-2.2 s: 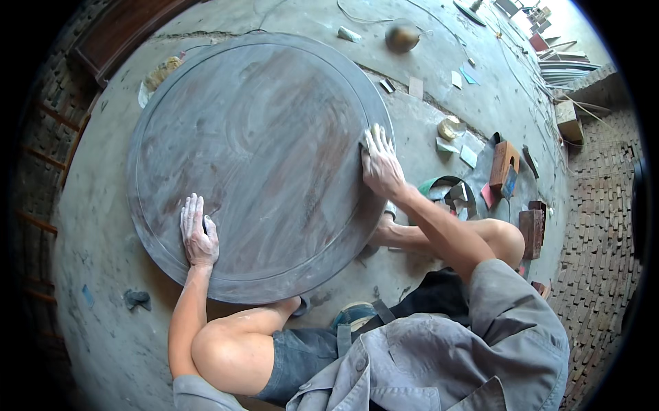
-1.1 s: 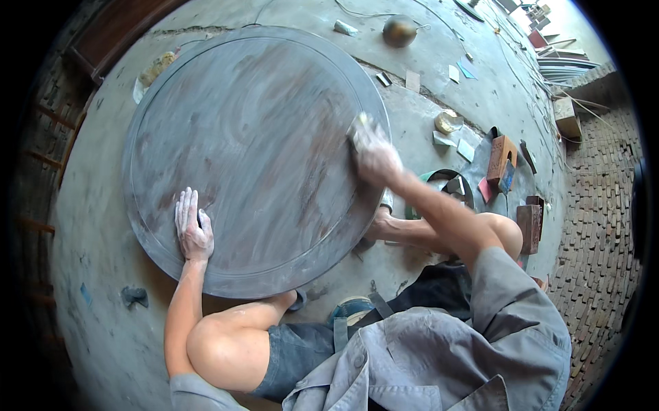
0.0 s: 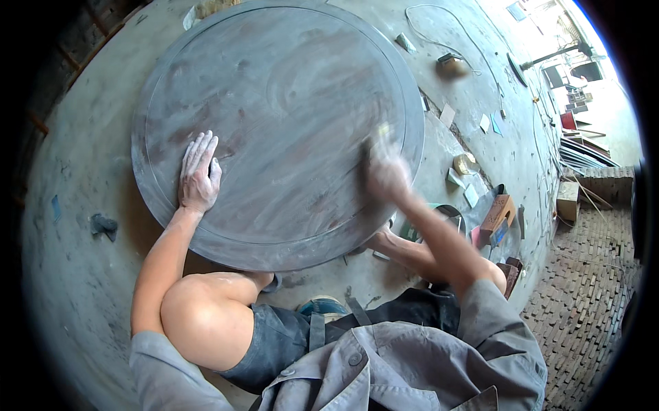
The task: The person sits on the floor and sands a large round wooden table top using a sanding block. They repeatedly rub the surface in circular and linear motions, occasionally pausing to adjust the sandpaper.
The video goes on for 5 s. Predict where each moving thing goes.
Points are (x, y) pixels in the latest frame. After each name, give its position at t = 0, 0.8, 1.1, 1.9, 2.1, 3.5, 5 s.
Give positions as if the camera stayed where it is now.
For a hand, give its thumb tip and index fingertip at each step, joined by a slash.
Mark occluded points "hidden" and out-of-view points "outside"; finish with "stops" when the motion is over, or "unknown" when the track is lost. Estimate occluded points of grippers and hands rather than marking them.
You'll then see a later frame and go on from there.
worn folded sandpaper pad: (378, 144) (405, 119) (377, 121) (403, 100) (333, 128) (399, 90) (387, 56)
left hand: (212, 161)/(215, 137) (222, 155)/(224, 131) (211, 161)/(213, 137) (226, 156)/(229, 131) (213, 163)/(216, 138) (211, 167)/(214, 141) (212, 170)/(214, 143)
right hand: (371, 166)/(373, 139) (392, 131)/(402, 115) (376, 139)/(375, 114) (394, 111)/(403, 91) (333, 156)/(329, 131) (394, 99)/(400, 83) (384, 64)/(385, 51)

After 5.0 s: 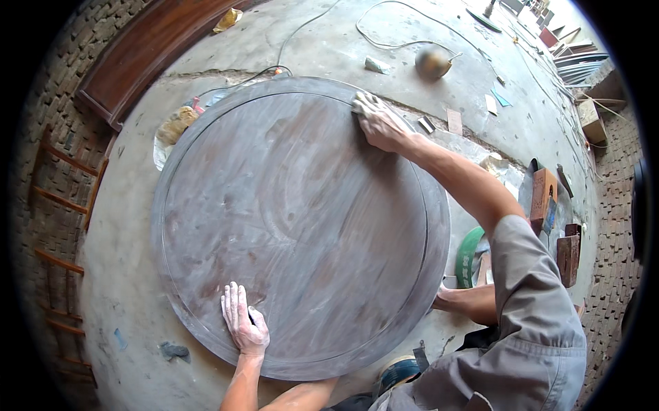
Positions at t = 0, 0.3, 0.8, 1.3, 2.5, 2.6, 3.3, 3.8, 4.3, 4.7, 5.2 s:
worn folded sandpaper pad: (360, 108) (368, 117) (353, 102) (352, 101) (349, 123) (328, 141) (357, 133) (313, 226) (306, 236) (269, 252) (275, 228)
left hand: (250, 310)/(240, 287) (248, 314)/(237, 291) (249, 312)/(240, 287) (250, 310)/(240, 286) (253, 306)/(245, 281) (250, 309)/(242, 285) (248, 308)/(239, 283) (248, 307)/(239, 285) (249, 306)/(240, 283) (250, 303)/(236, 282) (205, 289)/(184, 282)
right hand: (363, 119)/(356, 102) (371, 131)/(365, 114) (351, 112)/(348, 94) (352, 113)/(349, 96) (346, 142)/(345, 119) (334, 164)/(331, 140) (347, 169)/(343, 142) (331, 238)/(317, 212) (330, 248)/(314, 221) (290, 268)/(273, 243) (295, 241)/(281, 221)

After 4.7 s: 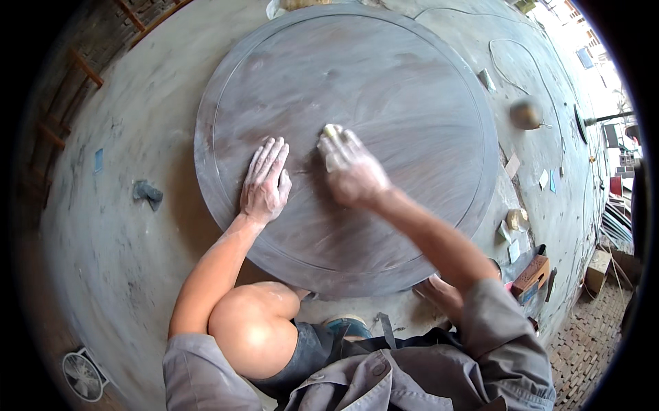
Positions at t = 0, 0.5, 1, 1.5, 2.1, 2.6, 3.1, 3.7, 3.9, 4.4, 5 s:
worn folded sandpaper pad: (329, 141) (347, 125) (335, 122) (364, 105) (292, 148) (256, 184) (254, 188) (374, 146) (303, 180) (384, 137) (477, 126)
left hand: (279, 173)/(282, 146) (238, 138)/(222, 120) (212, 140)/(197, 148) (212, 139)/(206, 148) (211, 140)/(203, 149) (210, 140)/(201, 149) (211, 140)/(208, 150) (205, 145)/(200, 152) (205, 146)/(201, 149) (198, 151)/(191, 155) (200, 150)/(194, 154)
right hand: (338, 166)/(337, 136) (358, 147)/(355, 124) (348, 149)/(335, 121) (356, 134)/(345, 108) (297, 182)/(287, 151) (273, 211)/(262, 178) (278, 222)/(263, 192) (366, 179)/(362, 146) (314, 219)/(308, 188) (391, 159)/(396, 138) (454, 148)/(462, 133)

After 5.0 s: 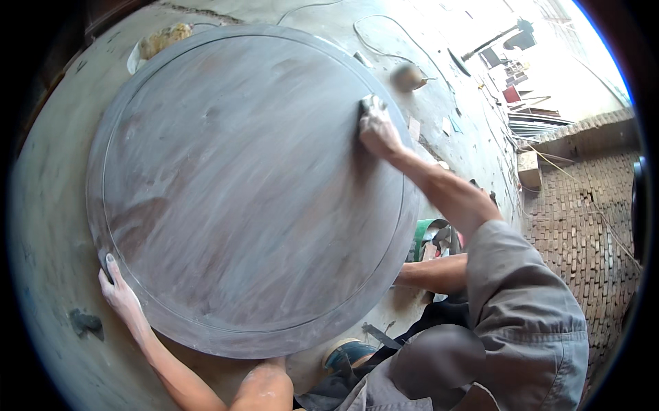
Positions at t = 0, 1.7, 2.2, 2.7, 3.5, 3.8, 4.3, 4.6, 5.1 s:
worn folded sandpaper pad: (369, 107) (362, 87) (328, 171) (548, 167) (419, 276) (434, 265) hidden hidden hidden
right hand: (354, 138)/(355, 120) (359, 114)/(362, 105) (338, 207)/(335, 185) (543, 200)/(538, 193) (414, 286)/(409, 294) (424, 264)/(419, 261) (393, 170)/(390, 146) (292, 138)/(299, 104) (188, 184)/(179, 151)

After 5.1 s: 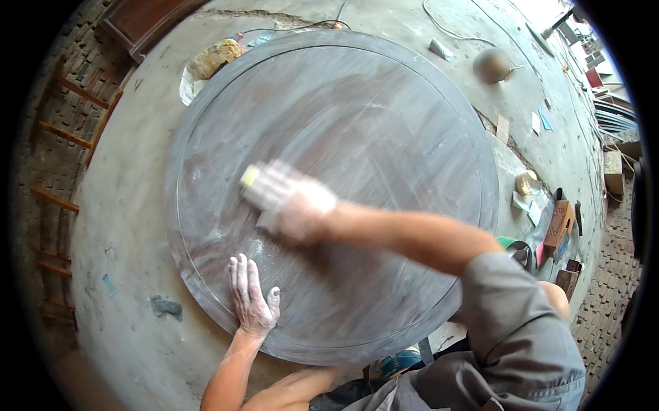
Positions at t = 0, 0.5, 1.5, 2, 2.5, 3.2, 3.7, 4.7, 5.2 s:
white plastic tub of sandpaper scraps: (208, 66) (208, 66) (145, 220) (212, 347) (231, 359) stops
curled gray sandpaper sheet: hidden hidden hidden hidden hidden hidden (234, 332) (331, 388) (348, 379)
left hand: (277, 287)/(247, 259) (258, 179)/(236, 149) (150, 231)/(152, 237) (238, 348)/(240, 353) (227, 319)/(230, 318) (234, 313)/(223, 308) (236, 333)/(233, 334) (330, 408)/outside (356, 399)/(342, 399)
right hand: (270, 213)/(259, 179) (403, 107)/(401, 80) (390, 104)/(375, 83) (378, 253)/(374, 222) (381, 265)/(370, 241) (382, 267)/(370, 244) (382, 266)/(371, 242) (352, 385)/(333, 371) (375, 369)/(350, 367)

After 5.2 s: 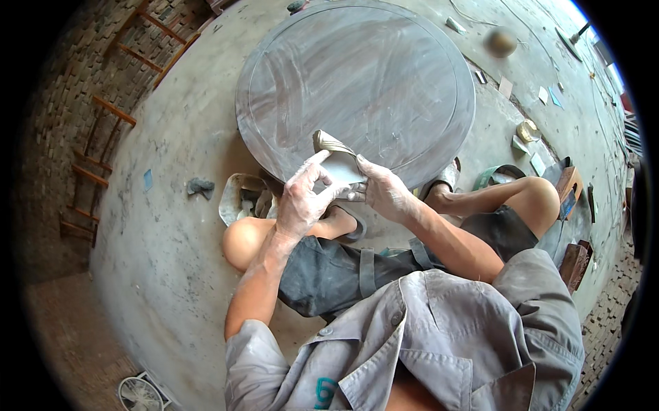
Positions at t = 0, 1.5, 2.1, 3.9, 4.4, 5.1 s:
curled gray sandpaper sheet: (338, 160) (342, 163) (350, 169) (306, 180) (325, 176) (374, 158)
left hand: (340, 188)/(329, 180) (347, 183)/(343, 177) (340, 178)/(338, 176) (307, 225)/(315, 213) (321, 224)/(329, 214) (345, 181)/(345, 182)
right hand: (361, 159)/(342, 164) (358, 173)/(349, 177) (369, 168)/(363, 174) (317, 196)/(308, 184) (349, 167)/(342, 179) (388, 156)/(372, 152)

